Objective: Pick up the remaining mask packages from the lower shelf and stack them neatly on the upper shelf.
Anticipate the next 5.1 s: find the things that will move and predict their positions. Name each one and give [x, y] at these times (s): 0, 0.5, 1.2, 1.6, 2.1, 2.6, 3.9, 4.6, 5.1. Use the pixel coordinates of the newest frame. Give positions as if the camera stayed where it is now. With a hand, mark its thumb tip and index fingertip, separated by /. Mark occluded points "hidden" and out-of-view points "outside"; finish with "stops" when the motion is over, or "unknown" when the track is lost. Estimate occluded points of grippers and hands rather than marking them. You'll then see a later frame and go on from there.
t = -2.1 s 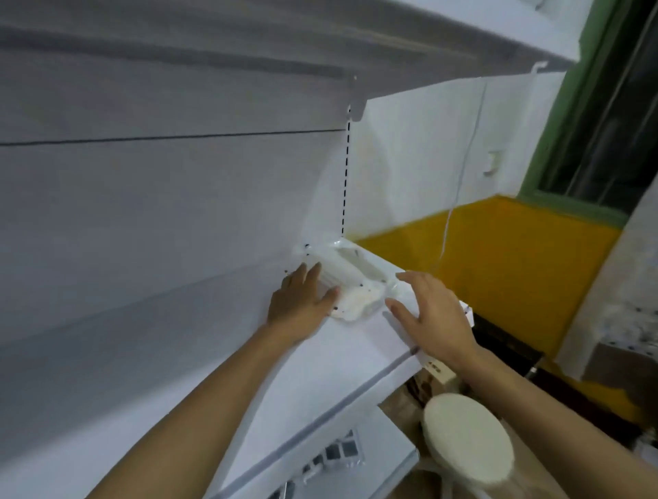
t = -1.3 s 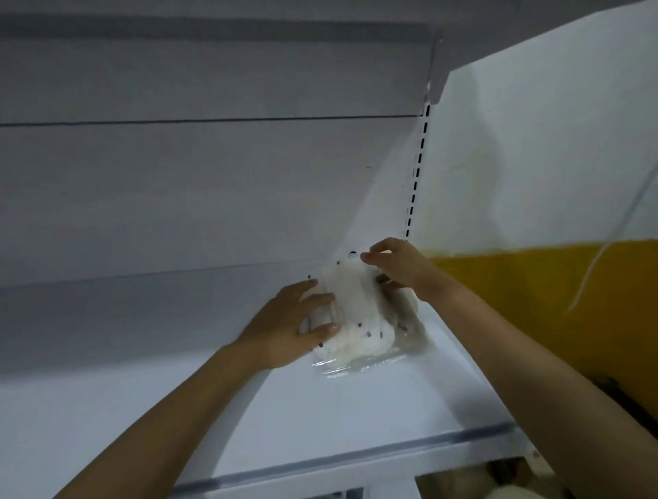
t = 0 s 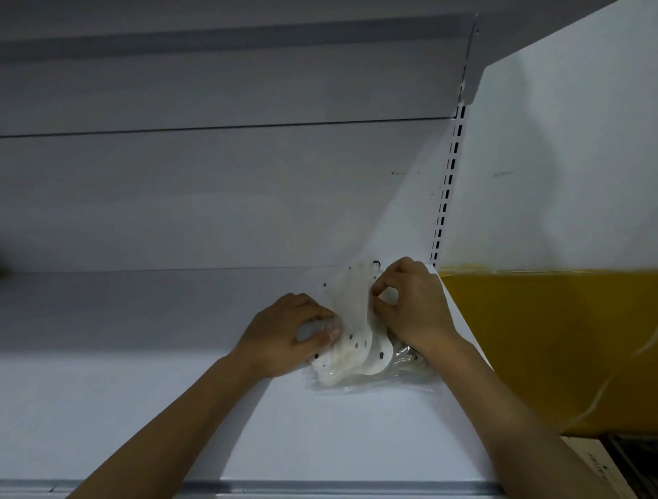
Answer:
bunch of cream mask packages: [350, 325] [353, 327] [330, 315] [307, 311] [279, 312] outside outside outside outside
left hand: [333, 330]/[336, 317] [337, 325]/[338, 302] [348, 355]/[349, 319] [275, 298]/[271, 333] [263, 369]/[266, 315] outside outside outside outside
right hand: [371, 294]/[370, 294] [385, 281]/[373, 281] [375, 289]/[358, 279] [373, 287]/[364, 280] [286, 314]/[283, 297] outside outside outside outside

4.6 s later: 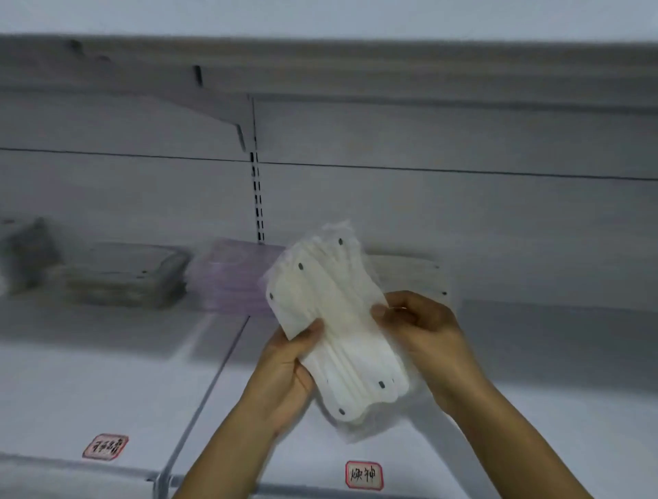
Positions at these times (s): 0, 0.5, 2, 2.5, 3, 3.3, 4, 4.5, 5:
bunch of cream mask packages: [337, 324] [331, 326] [366, 315] [350, 325] [348, 326] [357, 325] [391, 311] [395, 329] [399, 319]
left hand: [327, 324]/[332, 305] [323, 310]/[334, 303] [359, 310]/[350, 290] [338, 304]/[337, 299] [343, 311]/[344, 299] [350, 322]/[320, 292] [325, 323]/[308, 284] [360, 332]/[341, 313] [369, 335]/[352, 306]
right hand: [374, 310]/[368, 309] [435, 303]/[438, 304] [394, 299]/[420, 309] [487, 275]/[496, 270] [410, 329]/[394, 366] [454, 296]/[465, 283] [434, 303]/[442, 300] [431, 328]/[444, 291] [433, 329]/[446, 317]

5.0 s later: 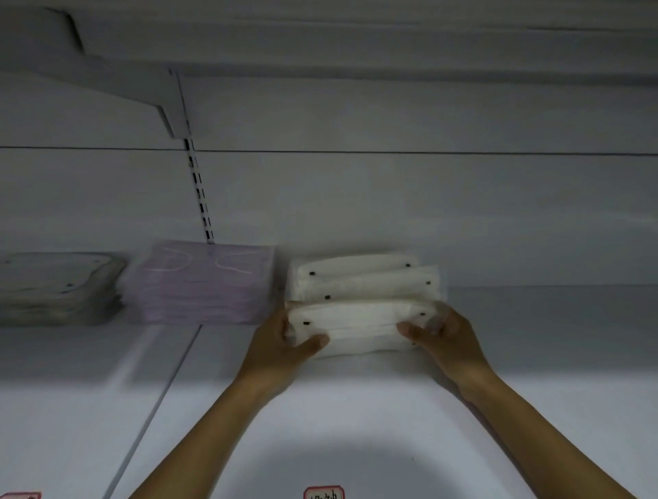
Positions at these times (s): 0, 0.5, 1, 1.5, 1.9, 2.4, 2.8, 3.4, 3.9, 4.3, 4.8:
bunch of cream mask packages: [364, 317] [370, 319] [377, 312] [364, 270] [363, 268] [362, 271] [351, 264] [347, 268] [352, 267] [365, 264] [375, 271]
left hand: [332, 338]/[313, 307] [336, 341]/[313, 304] [326, 343]/[311, 291] [341, 319]/[336, 243] [364, 293]/[363, 258] [366, 294]/[365, 267] [355, 295]/[343, 266] [327, 345]/[309, 312] [333, 332]/[328, 316] [360, 323]/[368, 261] [354, 301]/[343, 256]
right hand: [400, 325]/[413, 310] [403, 328]/[419, 310] [415, 314]/[420, 303] [395, 269]/[407, 266] [423, 255]/[415, 279] [405, 275]/[407, 280] [413, 249]/[432, 241] [358, 305]/[357, 257] [365, 309]/[365, 252] [363, 304]/[368, 253] [360, 354]/[350, 349]

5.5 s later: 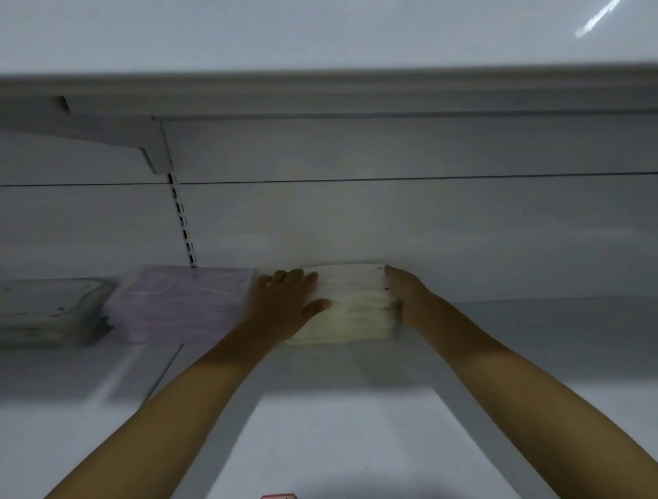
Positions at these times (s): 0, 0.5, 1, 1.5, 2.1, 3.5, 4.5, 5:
left hand: [333, 292]/[309, 280] [320, 298]/[292, 262] [330, 289]/[313, 268] [265, 313]/[263, 306] [284, 302]/[270, 295] [282, 283]/[283, 291] [521, 379]/[505, 327] outside
right hand: [385, 266]/[380, 282] [394, 282]/[393, 286] [403, 270]/[390, 294] [378, 275]/[385, 286] [396, 269]/[384, 295] [409, 269]/[383, 289] [568, 394]/[583, 334] outside

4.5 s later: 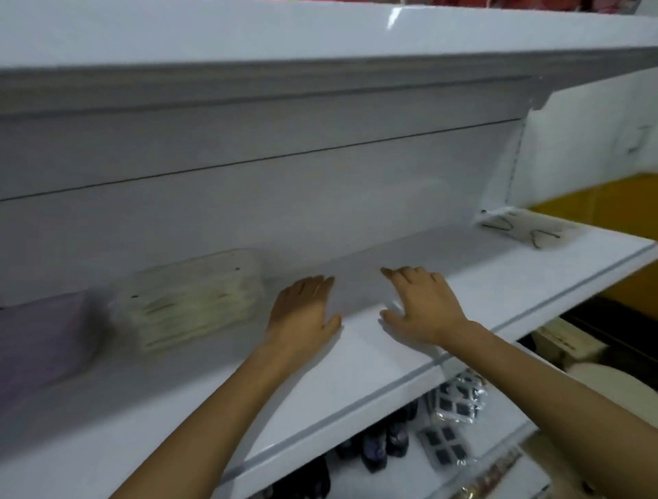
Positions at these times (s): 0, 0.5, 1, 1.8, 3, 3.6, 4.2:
bunch of white masks with black loops: [526, 228] [526, 228] [526, 228] [530, 228] [495, 196] [482, 228] [499, 235]
left hand: [343, 310]/[331, 274] [495, 320]/[487, 282] [635, 312]/[615, 279] [574, 243]/[529, 227] [498, 208]/[495, 213] [483, 235]/[472, 221] [500, 236]/[468, 201]
right hand: [377, 309]/[382, 263] [536, 331]/[550, 283] outside [566, 221]/[567, 214] [555, 194]/[545, 189] [523, 212]/[505, 205] [527, 197]/[524, 198]

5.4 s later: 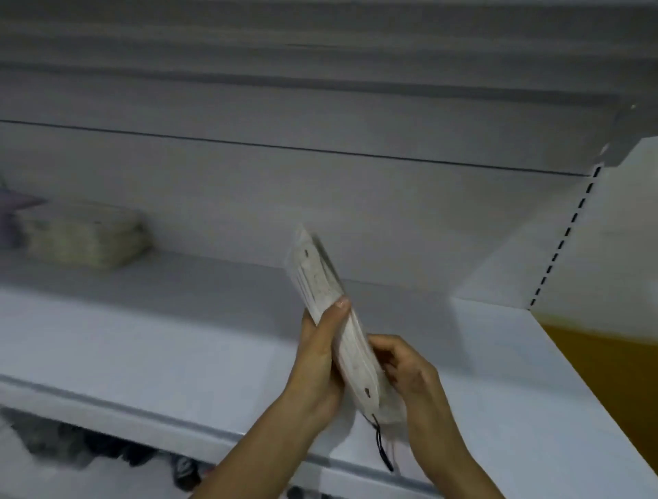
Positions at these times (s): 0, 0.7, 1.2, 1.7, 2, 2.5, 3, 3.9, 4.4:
bunch of white masks with black loops: [341, 329] [261, 449] outside hidden outside outside outside outside outside
left hand: [362, 306]/[349, 293] [238, 382]/[245, 378] outside unknown
right hand: [394, 361]/[348, 341] outside/[249, 442] outside unknown

